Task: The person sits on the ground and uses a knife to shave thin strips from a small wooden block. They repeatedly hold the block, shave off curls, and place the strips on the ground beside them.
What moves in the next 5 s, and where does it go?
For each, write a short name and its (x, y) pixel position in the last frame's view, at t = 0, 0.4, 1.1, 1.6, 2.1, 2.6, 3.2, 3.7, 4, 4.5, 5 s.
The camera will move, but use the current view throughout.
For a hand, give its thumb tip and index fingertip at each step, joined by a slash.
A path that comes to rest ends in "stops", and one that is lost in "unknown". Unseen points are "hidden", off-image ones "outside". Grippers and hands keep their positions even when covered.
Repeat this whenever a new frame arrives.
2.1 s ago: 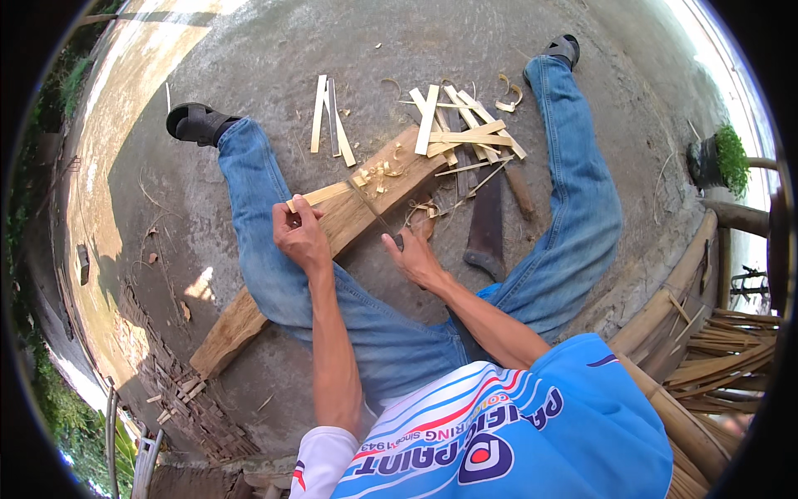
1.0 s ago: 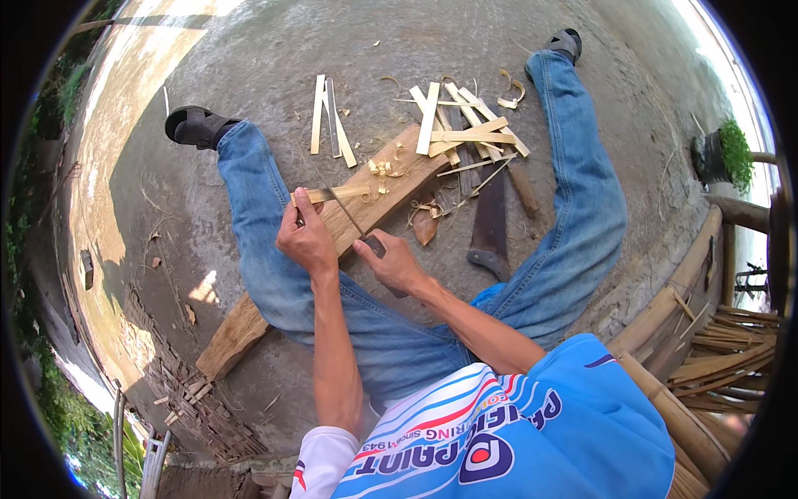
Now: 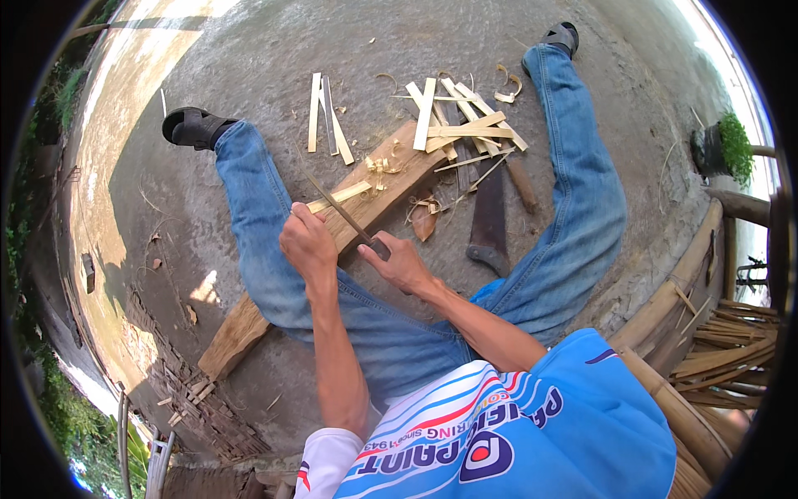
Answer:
long knife with black handle: (358, 231) (363, 231) (383, 223) (383, 222) (385, 221) (385, 223) (410, 187) (448, 134) (434, 179) (428, 197) (440, 190)
flat pale bamboo strip: (334, 200) (333, 199) (332, 201) (332, 201) (327, 203) (328, 204) (336, 150) (385, 189) (386, 206) (309, 117) (300, 125)
left hand: (297, 202)/(320, 222) (298, 201)/(319, 222) (291, 203)/(312, 225) (293, 201)/(313, 223) (296, 203)/(315, 224) (297, 202)/(317, 224) (347, 174)/(354, 169) (385, 232)/(396, 225) (386, 234)/(395, 233) (317, 139)/(316, 144) (332, 157)/(325, 161)
right hand: (362, 249)/(374, 247) (371, 243)/(389, 251) (379, 237)/(395, 244) (382, 239)/(399, 246) (384, 234)/(400, 243) (389, 236)/(406, 245) (403, 214)/(415, 214) (444, 164)/(454, 163) (437, 204)/(448, 200) (435, 220)/(449, 214) (437, 209)/(455, 204)

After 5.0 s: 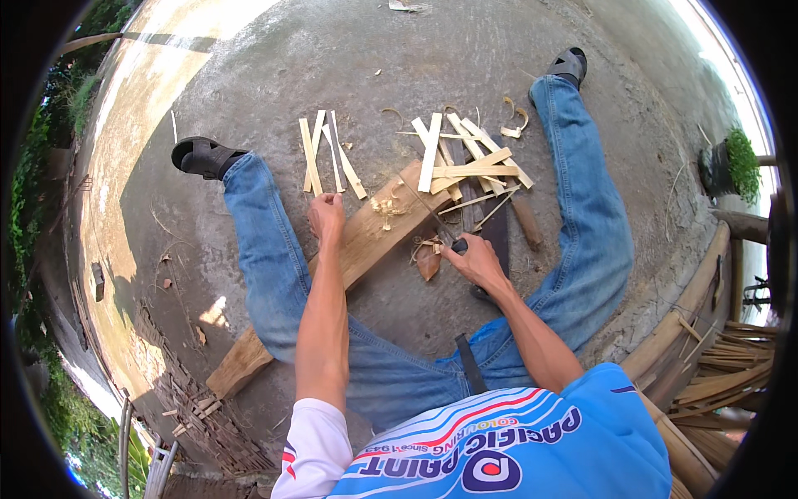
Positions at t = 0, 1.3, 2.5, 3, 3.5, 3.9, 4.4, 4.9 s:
long knife with black handle: (444, 228) (401, 232) (381, 262) (384, 258) (398, 255) (401, 251) (400, 257) (381, 265)
flat pale bamboo strip: (430, 152) (407, 266) (333, 243) stops
left hand: (337, 193)/(330, 197) (370, 229)/(378, 220) (310, 246)/(313, 243) (310, 244)/(315, 240) (311, 243)/(317, 238) (308, 232)/(305, 223) (305, 239)/(322, 244) (305, 239)/(327, 246)
right hand: (441, 249)/(459, 241) (399, 271)/(402, 257) (379, 279)/(394, 285) (390, 274)/(405, 277) (394, 272)/(410, 276) (405, 260)/(410, 276) (395, 272)/(405, 284) (382, 282)/(397, 285)

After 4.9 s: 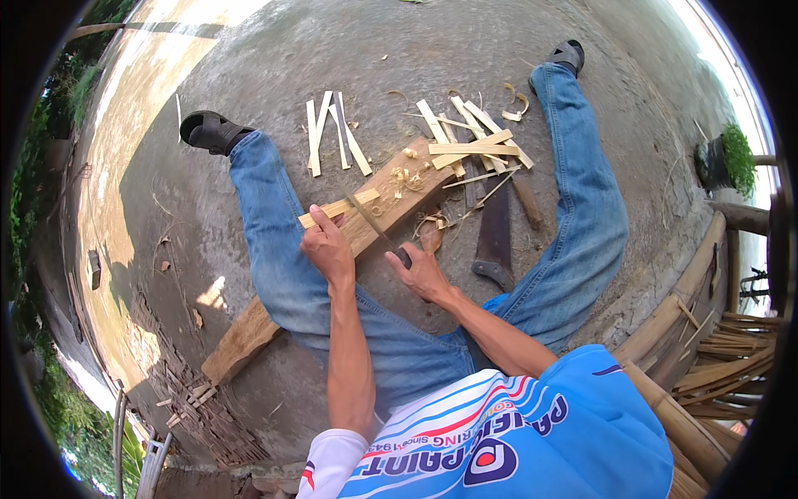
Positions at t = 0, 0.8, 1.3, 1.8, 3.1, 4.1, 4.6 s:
long knife with black handle: (385, 238) (399, 229) (393, 232) (400, 229) (409, 223) (390, 242) (396, 233)
left hand: (312, 207)/(333, 217) (314, 206)/(333, 215) (313, 203)/(329, 208) (314, 197)/(330, 201) (330, 221)/(328, 216) (321, 205)/(323, 205) (318, 202)/(323, 201)
right hand: (386, 255)/(401, 260) (398, 246)/(412, 255) (398, 245)/(412, 252) (400, 244)/(415, 250) (412, 249)/(425, 242) (386, 256)/(399, 269) (392, 249)/(406, 259)

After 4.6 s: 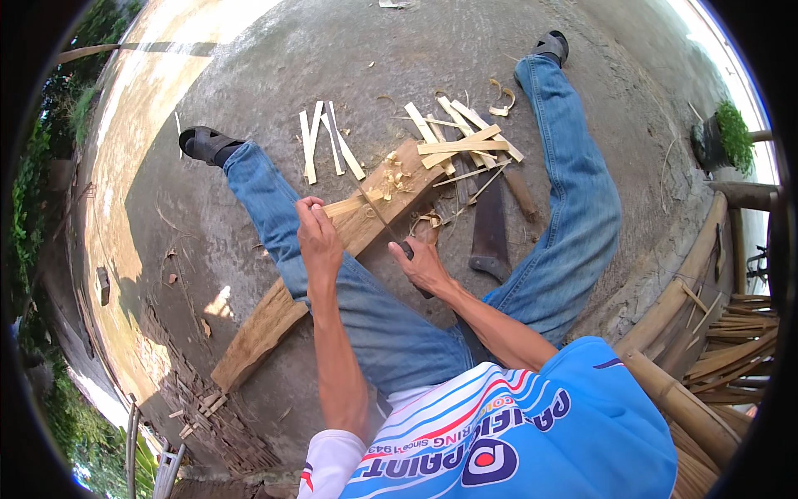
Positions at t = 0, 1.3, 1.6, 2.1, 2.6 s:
long knife with black handle: (391, 233) (404, 227) (401, 233) (408, 226) (380, 238)
right hand: (387, 249)/(403, 259) (396, 243)/(409, 250) (403, 244)/(413, 254) (407, 233)/(409, 255) (376, 252)/(390, 265)

